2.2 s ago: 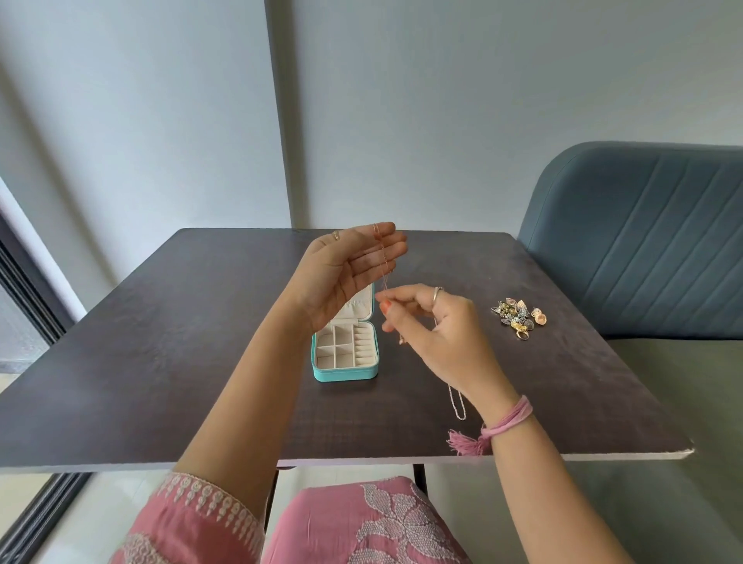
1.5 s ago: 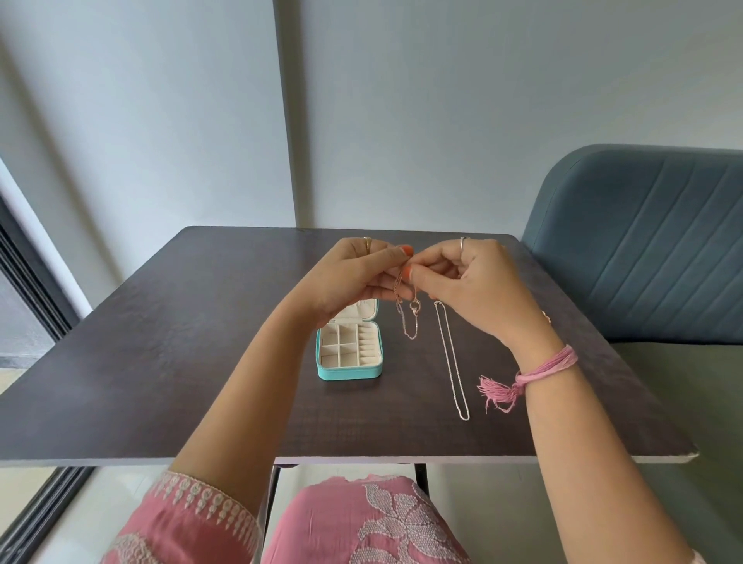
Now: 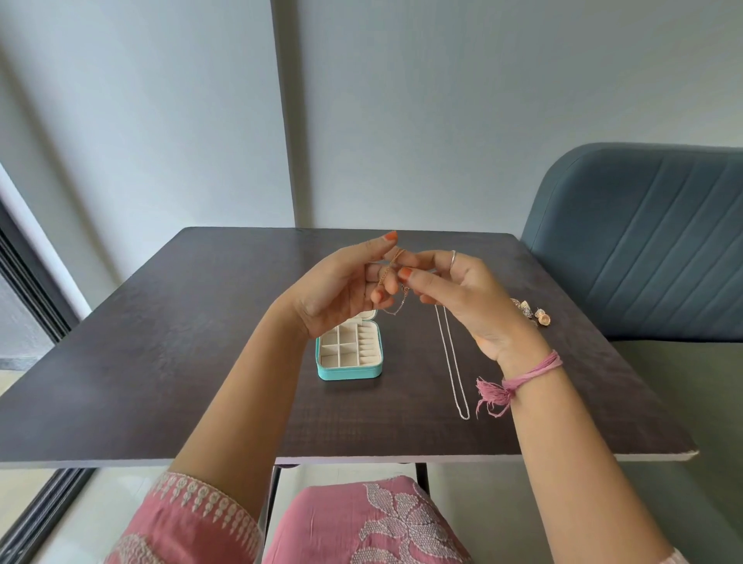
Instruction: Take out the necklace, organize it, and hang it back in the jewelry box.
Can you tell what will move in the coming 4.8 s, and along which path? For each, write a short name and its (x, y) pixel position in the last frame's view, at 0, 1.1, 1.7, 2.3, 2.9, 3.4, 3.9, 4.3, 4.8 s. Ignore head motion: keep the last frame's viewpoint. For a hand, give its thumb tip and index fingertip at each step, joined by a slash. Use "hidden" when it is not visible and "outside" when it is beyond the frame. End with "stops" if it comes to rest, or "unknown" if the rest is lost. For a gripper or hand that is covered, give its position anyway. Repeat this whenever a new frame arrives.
thin rose-gold pendant necklace: (395, 287) (383, 274) (401, 281) (397, 273) (389, 278) (393, 268) (381, 274) (384, 266) (386, 267)
left hand: (396, 237)/(421, 267) (382, 230)/(415, 240) (397, 234)/(420, 268) (380, 260)/(421, 259) (385, 241)/(400, 250) (387, 259)/(408, 235) (396, 255)/(408, 244) (398, 275)/(415, 243) (397, 264)/(414, 249)
right hand: (396, 274)/(395, 269) (386, 285)/(382, 285) (419, 265)/(408, 247) (404, 271)/(394, 273) (404, 288)/(399, 288) (408, 278)/(404, 280) (391, 283)/(383, 281) (407, 273)/(400, 260) (410, 244)/(390, 226)

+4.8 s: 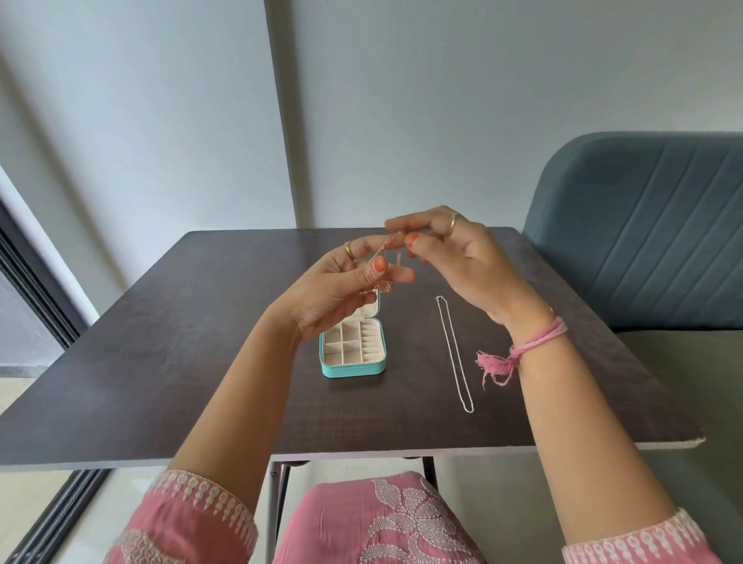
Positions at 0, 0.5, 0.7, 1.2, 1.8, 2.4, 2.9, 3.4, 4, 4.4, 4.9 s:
thin rose-gold pendant necklace: (384, 263) (368, 283) (362, 283) (345, 282) (341, 292) (332, 297) stops
left hand: (394, 259)/(411, 244) (378, 287)/(390, 269) (371, 291)/(377, 280) (318, 281)/(321, 265) (309, 287)/(308, 270) (322, 290)/(326, 259) (334, 282)/(330, 264) stops
right hand: (407, 239)/(387, 222) (374, 260)/(362, 257) (364, 253)/(354, 250) (349, 254)/(341, 251) (341, 266)/(334, 269) (332, 271)/(328, 275) (343, 273)/(341, 277) (335, 269)/(338, 269) (339, 271)/(339, 272) (335, 271)/(350, 264) (339, 277)/(367, 259)

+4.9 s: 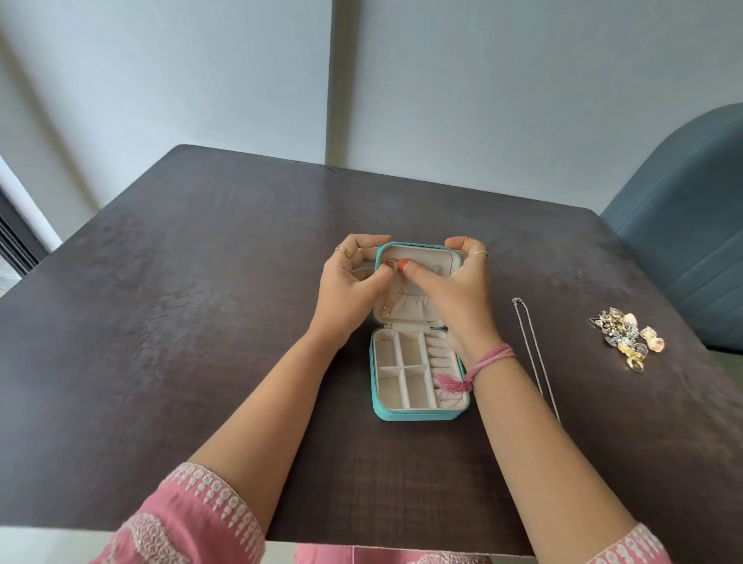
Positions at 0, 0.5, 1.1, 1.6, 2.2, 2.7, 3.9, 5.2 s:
silver chain necklace: (537, 364) (537, 364) (537, 364) (537, 364) (537, 364) (537, 364) (548, 394) outside
left hand: (390, 266)/(391, 245) (390, 266)/(390, 245) (385, 255)/(387, 242) (387, 254)/(389, 240) (388, 260)/(392, 240) (370, 258)/(382, 237) (539, 302)/(569, 288) (703, 82)/(733, 137)
right hand: (404, 261)/(446, 240) (402, 269)/(442, 233) (400, 257)/(438, 230) (402, 256)/(437, 232) (405, 263)/(439, 234) (438, 272)/(463, 245) (530, 296)/(522, 296) (670, 224)/(657, 226)

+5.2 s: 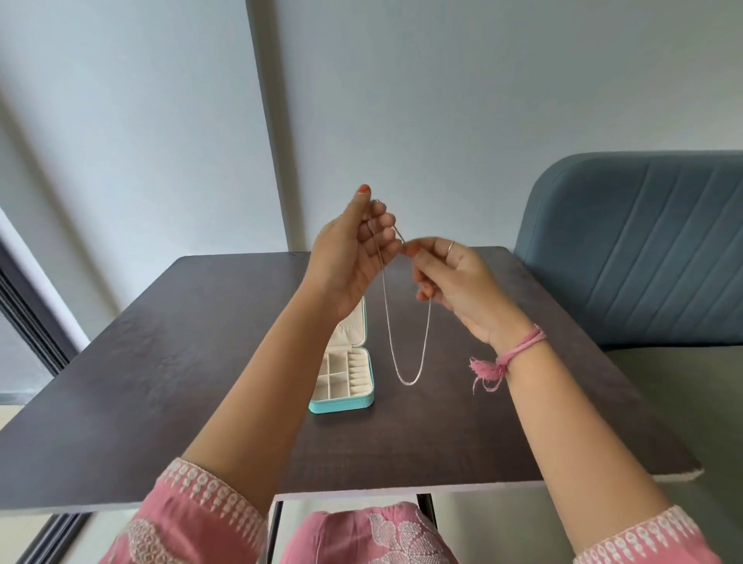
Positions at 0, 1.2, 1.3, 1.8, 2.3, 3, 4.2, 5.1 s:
silver chain necklace: (404, 305) (402, 314) (402, 317) (373, 297) (370, 316) (373, 319) (345, 314) (344, 310)
left hand: (372, 191)/(387, 210) (376, 266)/(414, 280) (376, 268)/(414, 281) (337, 234)/(377, 235) (365, 273)/(385, 264) (358, 274)/(389, 311) (338, 279)/(358, 300) (342, 343)/(337, 333)
right hand: (408, 249)/(398, 251) (393, 256)/(397, 262) (398, 250)/(402, 260) (392, 326)/(380, 322) (377, 343)/(368, 342) (376, 278)/(383, 283) (352, 312)/(350, 308) (343, 289)/(341, 290)

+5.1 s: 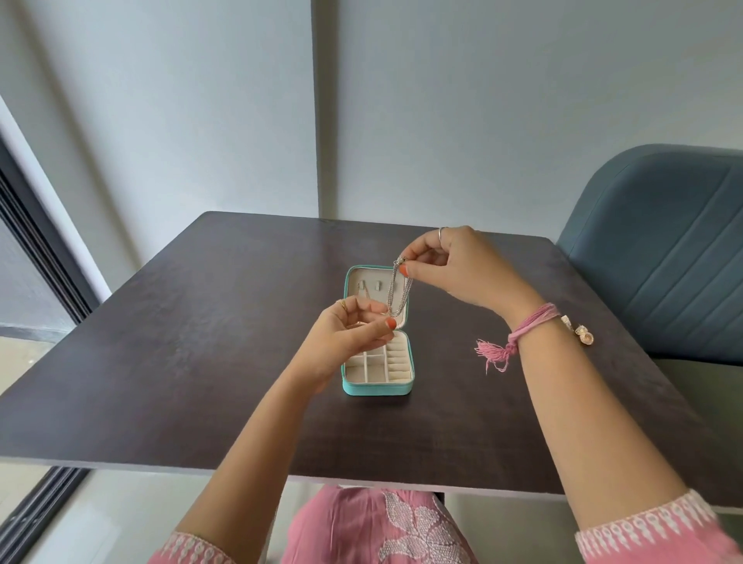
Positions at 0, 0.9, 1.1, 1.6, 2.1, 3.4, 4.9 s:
silver chain necklace: (398, 291) (380, 302) (375, 306) (378, 302) (377, 301) (378, 304) (378, 308)
left hand: (391, 325)/(386, 314) (360, 276)/(367, 255) (363, 287)/(371, 259) (373, 289)/(374, 267) (376, 282)/(373, 269) (373, 277)/(372, 271) (371, 296)/(376, 266)
right hand: (402, 267)/(400, 268) (380, 288)/(378, 290) (375, 284)/(374, 287) (384, 280)/(385, 280) (379, 276)/(383, 275) (382, 279)/(407, 266) (384, 301)/(392, 260)

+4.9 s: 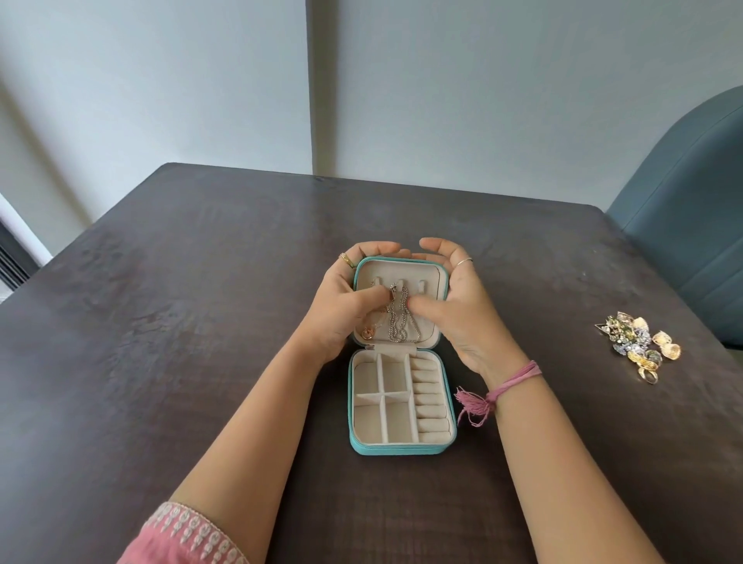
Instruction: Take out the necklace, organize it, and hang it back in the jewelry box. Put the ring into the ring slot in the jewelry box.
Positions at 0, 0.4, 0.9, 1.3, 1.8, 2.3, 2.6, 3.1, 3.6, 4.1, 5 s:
turquoise jewelry box: (401, 354) (401, 354) (401, 353) (399, 343) (396, 344) (378, 343) stops
pile of assorted rings: (637, 343) (637, 343) (637, 343) (637, 343) (637, 343) (637, 343) (637, 343) (637, 343) (637, 343) (626, 351) (563, 434)
left hand: (389, 296)/(398, 254) (384, 299)/(397, 252) (360, 259)/(382, 243) (353, 270)/(347, 247) (365, 298)/(343, 275) (348, 293)/(329, 276) (369, 263)/(343, 230) (608, 309)/(591, 279) (620, 296)/(615, 299) (618, 304)/(638, 321) (522, 375)/(550, 382)
right hand: (406, 301)/(420, 243) (410, 332)/(425, 242) (413, 324)/(422, 243) (411, 292)/(428, 255) (426, 289)/(441, 263) (419, 289)/(427, 268) (468, 292)/(459, 262) outside/(711, 295) (695, 307)/(651, 298) (668, 314)/(626, 305) (599, 377)/(556, 367)

